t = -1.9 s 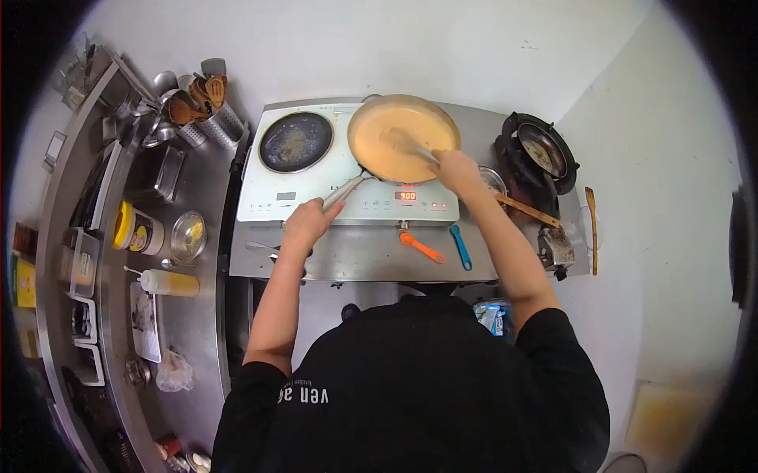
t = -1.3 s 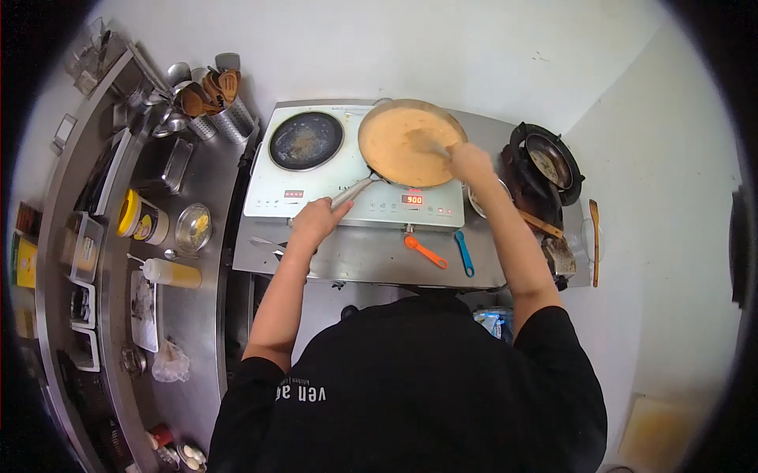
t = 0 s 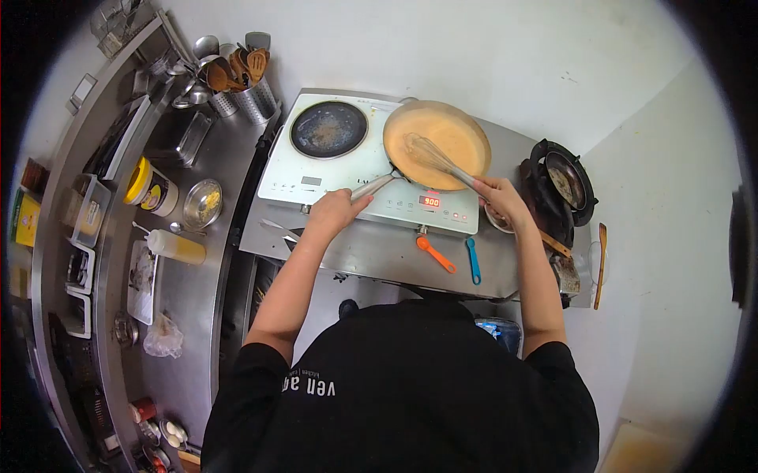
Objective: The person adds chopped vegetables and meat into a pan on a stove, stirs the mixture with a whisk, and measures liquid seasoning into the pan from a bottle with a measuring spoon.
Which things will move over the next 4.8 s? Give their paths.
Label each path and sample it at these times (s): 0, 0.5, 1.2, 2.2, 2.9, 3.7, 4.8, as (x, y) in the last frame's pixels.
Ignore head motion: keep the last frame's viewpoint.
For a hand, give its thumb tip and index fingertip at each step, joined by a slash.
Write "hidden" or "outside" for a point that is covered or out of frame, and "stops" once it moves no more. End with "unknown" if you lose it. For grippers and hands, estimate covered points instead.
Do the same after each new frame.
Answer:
metal whisk: (445, 164) (444, 155) (445, 161) (441, 158) (479, 161) (478, 178) (532, 227)
right hand: (475, 183)/(470, 184) (465, 178)/(466, 167) (472, 174)/(472, 165) (466, 173)/(467, 168) (498, 185)/(495, 171) (493, 217)/(498, 198) (552, 255)/(553, 240)

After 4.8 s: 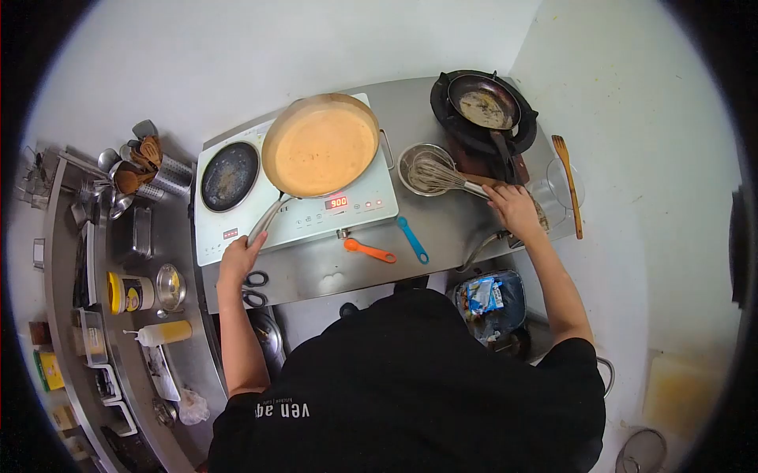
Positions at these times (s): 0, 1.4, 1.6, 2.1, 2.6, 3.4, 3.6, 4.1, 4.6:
left hand: (265, 233)/(250, 251) (226, 329)/(255, 295) (240, 434)/(201, 406) outside outside outside outside outside unknown
right hand: (493, 203)/(486, 186) (285, 326)/(265, 308) (250, 381)/(242, 369) outside outside outside outside outside outside

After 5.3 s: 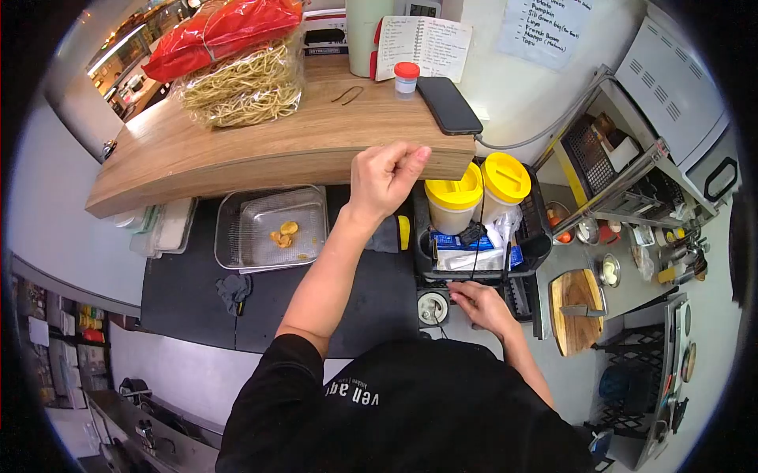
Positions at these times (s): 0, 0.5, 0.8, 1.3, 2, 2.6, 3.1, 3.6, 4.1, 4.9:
left hand: (427, 152)/(418, 156) (396, 124)/(390, 133) (375, 128)/(372, 120) (379, 138)/(374, 126) (424, 227)/(453, 226) (435, 227)/(461, 221) (477, 303)/(488, 273) (509, 300)/(523, 313) (592, 375)/(594, 385) (657, 363)/(653, 366)
right hand: (455, 298)/(452, 287) (458, 289)/(452, 279) (457, 277)/(447, 261) (455, 270)/(437, 268) (464, 277)/(463, 247) (455, 265)/(456, 246) (509, 245)/(458, 237) (478, 326)/(480, 299) (586, 384)/(593, 370) (643, 385)/(651, 379)

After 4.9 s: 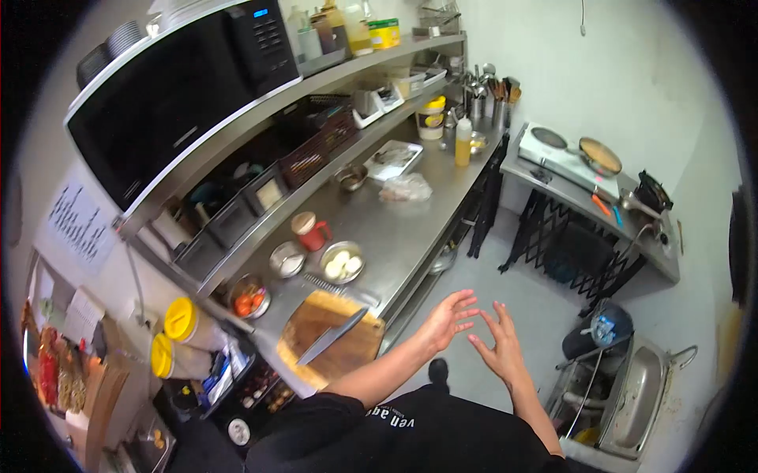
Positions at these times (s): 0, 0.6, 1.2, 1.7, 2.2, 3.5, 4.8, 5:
seasoning bottle with orange label: hidden hidden (369, 16) (369, 17) (437, 36) outside outside (293, 403)
yellow bottle cap: hidden hidden outside outside hidden outside (124, 472) outside
left hand: (462, 294)/(474, 295) (413, 143)/(414, 144) (398, 120)/(397, 122) (401, 120)/(400, 123) (426, 66)/(418, 66) (175, 456)/(214, 464) (163, 439)/(167, 419) (240, 354)/(226, 323)
right hand: (470, 343)/(484, 316) (470, 117)/(472, 104) (381, 21)/(390, 17) (365, 23)/(373, 18) (435, 22)/(435, 11) (314, 457)/(255, 458) outside/(253, 420) (318, 419)/(323, 355)

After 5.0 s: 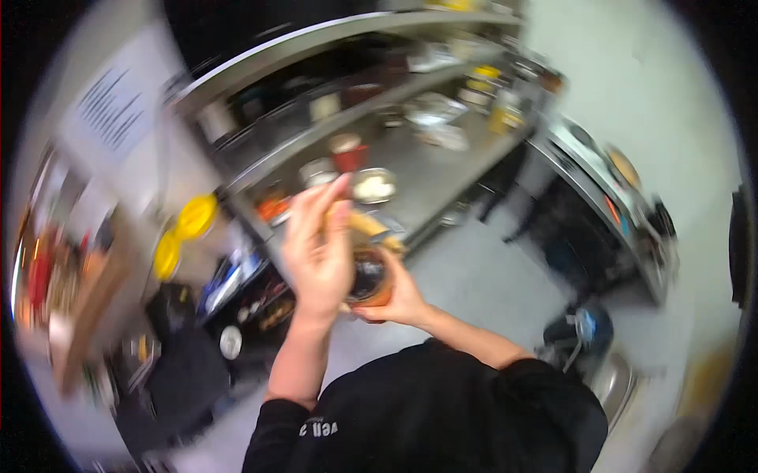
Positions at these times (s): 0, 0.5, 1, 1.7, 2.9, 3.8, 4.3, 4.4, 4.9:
seasoning bottle with orange label: (366, 272) (585, 221) (624, 219) (626, 179) (625, 164) stops
yellow bottle cap: (338, 297) (633, 178) (652, 179) hidden hidden hidden hidden hidden hidden
orange measuring spoon: hidden (614, 210) (614, 210) (614, 210) (613, 210) (636, 167) stops
left hand: (343, 205)/(335, 173) (589, 189)/(589, 179) (630, 197)/(637, 195) (627, 195)/(623, 177) (623, 168)/(618, 165) (624, 169)/(620, 170) (623, 169)/(616, 171) stops
right hand: (357, 311)/(375, 248) (549, 260)/(572, 225) (595, 243)/(616, 236) (616, 191)/(629, 186) (615, 214)/(616, 215) (641, 171)/(638, 169) stops

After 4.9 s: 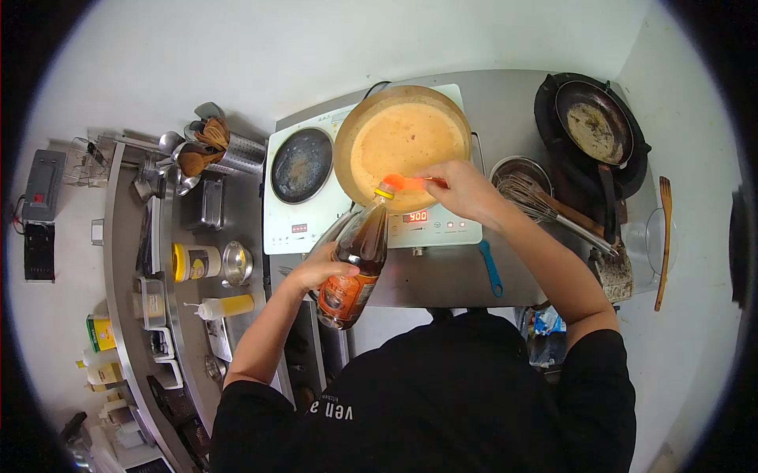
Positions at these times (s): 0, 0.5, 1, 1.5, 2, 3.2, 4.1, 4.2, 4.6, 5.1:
orange measuring spoon: (409, 183) (410, 183) (411, 185) (411, 185) (413, 186) (415, 187) (407, 149) (400, 143) (412, 176) (411, 181)
right hand: (431, 184)/(419, 177) (433, 184)/(420, 178) (431, 186)/(419, 179) (433, 186)/(421, 180) (432, 187)/(421, 181) (436, 188)/(425, 182) (437, 164)/(417, 149) (435, 161)/(416, 145) (434, 181)/(427, 171) (432, 187)/(422, 176)

